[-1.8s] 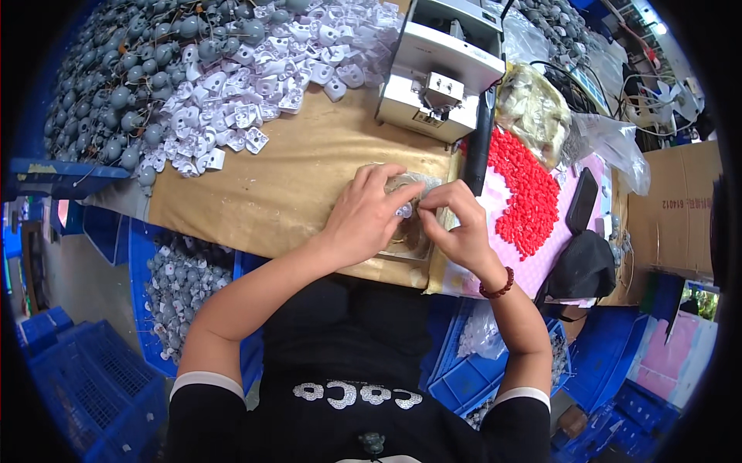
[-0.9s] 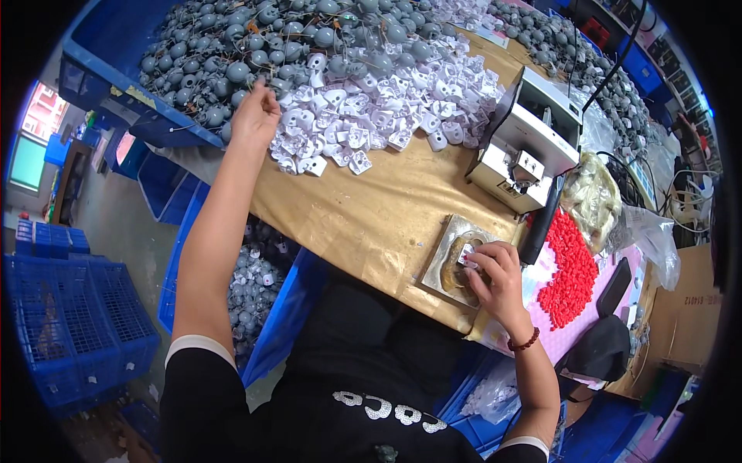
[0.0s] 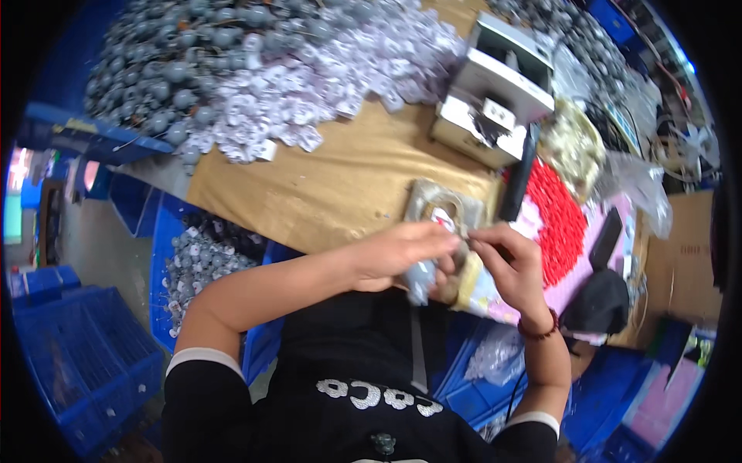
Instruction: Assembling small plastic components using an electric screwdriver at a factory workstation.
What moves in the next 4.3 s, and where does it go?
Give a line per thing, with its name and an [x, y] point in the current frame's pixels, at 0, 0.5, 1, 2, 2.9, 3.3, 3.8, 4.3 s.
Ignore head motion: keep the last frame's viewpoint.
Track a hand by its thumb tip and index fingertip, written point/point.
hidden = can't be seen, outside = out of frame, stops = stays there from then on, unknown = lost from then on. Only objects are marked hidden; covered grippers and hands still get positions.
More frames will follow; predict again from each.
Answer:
black electric screwdriver: [519, 176] [519, 176] [519, 176] [519, 176] [519, 176] [521, 172] [618, 152] [527, 102]
gray plastic ball with string: [419, 279] [412, 257] [409, 226] [477, 212] [457, 207] [452, 210] [447, 209] [444, 207]
left hand: [450, 243]/[449, 248] [417, 265]/[425, 245] [408, 243]/[430, 223] [418, 240]/[436, 221] [433, 231]/[448, 208] stops
right hand: [473, 249]/[469, 236] [449, 241]/[439, 223] [445, 248]/[438, 229] [472, 228]/[481, 188] [442, 223]/[452, 176] [509, 173]/[536, 152] [593, 138]/[610, 99] [486, 87]/[497, 88]

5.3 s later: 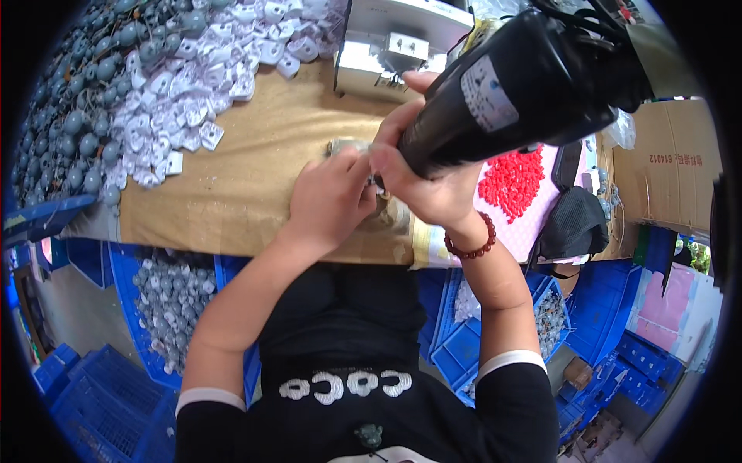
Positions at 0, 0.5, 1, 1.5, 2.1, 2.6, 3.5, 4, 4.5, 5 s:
black electric screwdriver: [510, 98] [508, 129] [467, 94] [454, 94] stops
left hand: [368, 189]/[375, 168] [369, 187]/[371, 169] [369, 191]/[372, 164] [365, 196]/[372, 173] [177, 196]/[191, 169] [188, 118]/[195, 101] [343, 158]/[349, 121] [136, 6]/outside unknown
right hand: [376, 151]/[407, 76] [377, 162]/[409, 90] [459, 110]/[475, 87] [397, 126]/[394, 128] [499, 141]/[493, 136] [489, 152]/[484, 146] [376, 194]/[375, 184] [379, 195]/[379, 173] [436, 122]/[435, 102] [449, 158]/[443, 144]

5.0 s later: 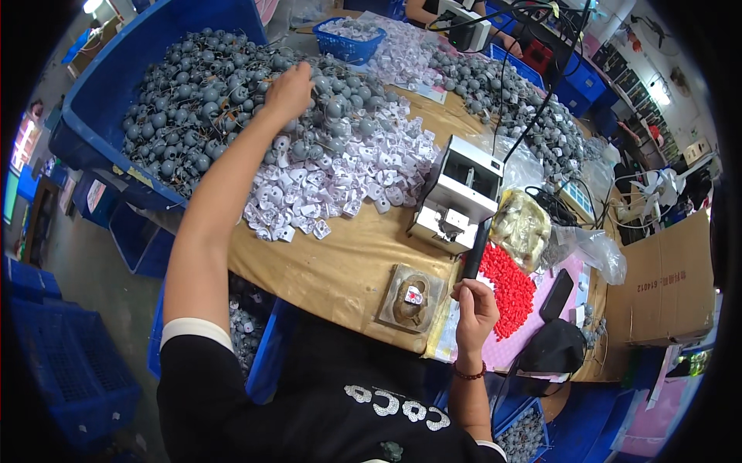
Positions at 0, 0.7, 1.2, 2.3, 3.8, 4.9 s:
gray plastic ball with string: hidden hidden [365, 203] [383, 314] [453, 312] [426, 288]
gray plastic ball with string: hidden hidden [385, 211] [390, 229] stops
left hand: [310, 83]/[305, 76] [347, 112]/[345, 105] [394, 161]/[391, 166] [396, 320]/[396, 306] [404, 303]/[412, 297] [410, 301]/[418, 288]
right hand: [461, 292]/[460, 284] [451, 274]/[450, 266] [432, 261]/[431, 253] [421, 303]/[421, 295] [447, 311]/[450, 299] [420, 297]/[427, 271]

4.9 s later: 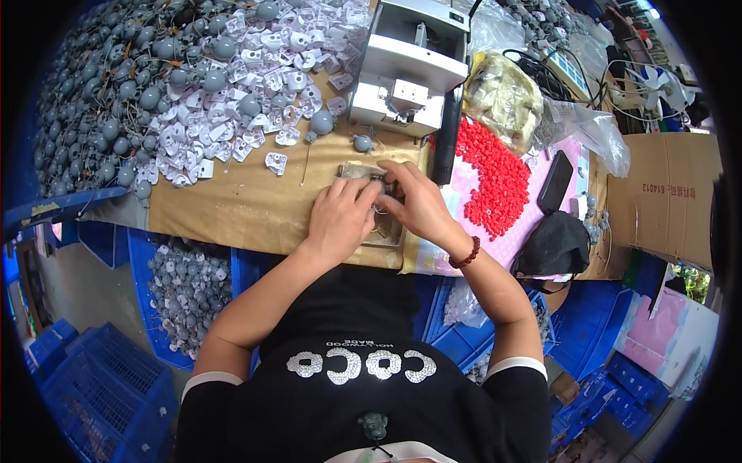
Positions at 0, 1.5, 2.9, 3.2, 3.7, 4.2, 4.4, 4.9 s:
black electric screwdriver: [448, 135] [474, 124] [476, 130] [446, 132] stops
gray plastic ball with string: [386, 188] [378, 188] [378, 188] [376, 193] [363, 202] hidden hidden hidden
white plastic housing: [276, 163] [276, 163] [276, 163] [276, 163] [276, 163] [276, 163] [280, 165] [341, 186]
left hand: [368, 209]/[375, 191] [370, 206]/[376, 188] [369, 207]/[371, 182] [367, 210]/[369, 188] [347, 218]/[352, 195] [254, 254]/[253, 233] [283, 176]/[277, 163] [335, 201]/[338, 191]
right hand: [381, 200]/[384, 165] [402, 149]/[433, 89] [417, 154]/[427, 135] [440, 156]/[449, 138] [389, 166]/[385, 164] [477, 194]/[477, 191] [475, 192]/[475, 190] [418, 192]/[421, 187]

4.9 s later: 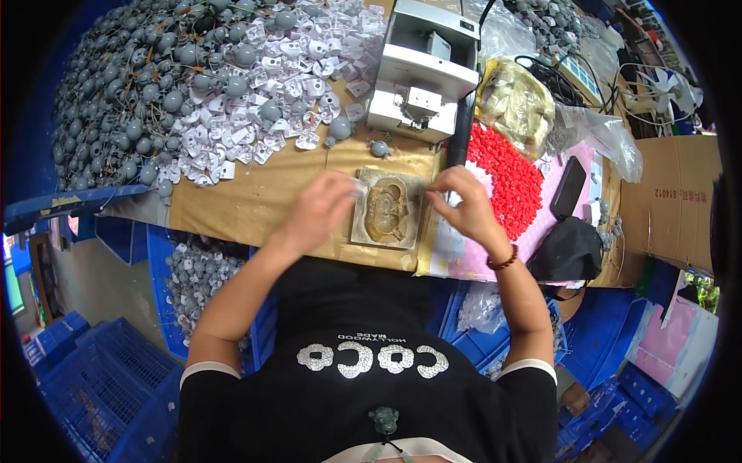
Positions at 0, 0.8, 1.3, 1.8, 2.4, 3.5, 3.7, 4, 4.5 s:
gray plastic ball with string: [340, 127] [335, 121] [319, 183] [366, 237] hidden [403, 194] [397, 194] stops
white plastic housing: [358, 189] [385, 203] [388, 204] [386, 202] [384, 201] [387, 201] [384, 200] [384, 199] [395, 207]
small red plastic piece: [425, 191] [403, 199] [386, 206] hidden hidden hidden hidden hidden hidden
left hand: [353, 204]/[355, 194] [342, 142]/[350, 122] [349, 192]/[362, 176] [369, 253]/[380, 243] [371, 234]/[387, 206] [373, 228]/[385, 208] [371, 225]/[381, 211] [374, 220]/[383, 204] [384, 207]/[392, 190]
right hand: [432, 196]/[435, 191] [393, 217]/[389, 203] [397, 196]/[386, 177] [397, 221]/[388, 207] [415, 222]/[401, 206] [407, 199]/[404, 191] [392, 203]/[406, 195] [385, 203]/[404, 186] [453, 139]/[479, 117]

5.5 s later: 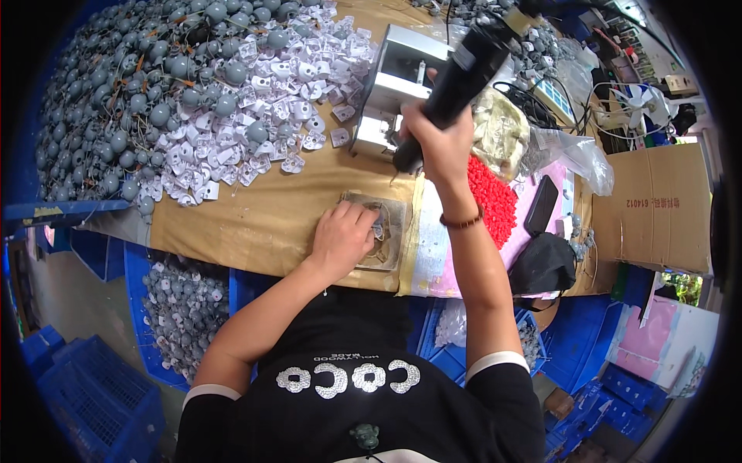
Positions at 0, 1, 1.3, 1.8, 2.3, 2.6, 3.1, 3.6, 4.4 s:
black electric screwdriver: [454, 90] [464, 237] [462, 236] [478, 168] [447, 169] stops
gray plastic ball with string: [376, 214] hidden hidden [379, 217] [379, 228] [366, 231] hidden hidden hidden
white plastic housing: [340, 137] [340, 137] [340, 137] [340, 137] [340, 137] [340, 137] [340, 137] [338, 145] [371, 226]
left hand: [370, 234]/[377, 217] [370, 233]/[376, 220] [370, 233]/[375, 221] [372, 230]/[374, 209] [371, 237]/[377, 221] [346, 243]/[358, 227] [250, 308]/[256, 293] [336, 158]/[336, 141] [305, 181]/[306, 153]
right hand: [408, 113]/[436, 79] [385, 231]/[412, 197] [389, 223]/[416, 193] [439, 172]/[450, 161] [390, 218]/[392, 211] [391, 199]/[388, 196] [468, 200]/[467, 196] [471, 201]/[469, 194] [375, 238]/[375, 229]

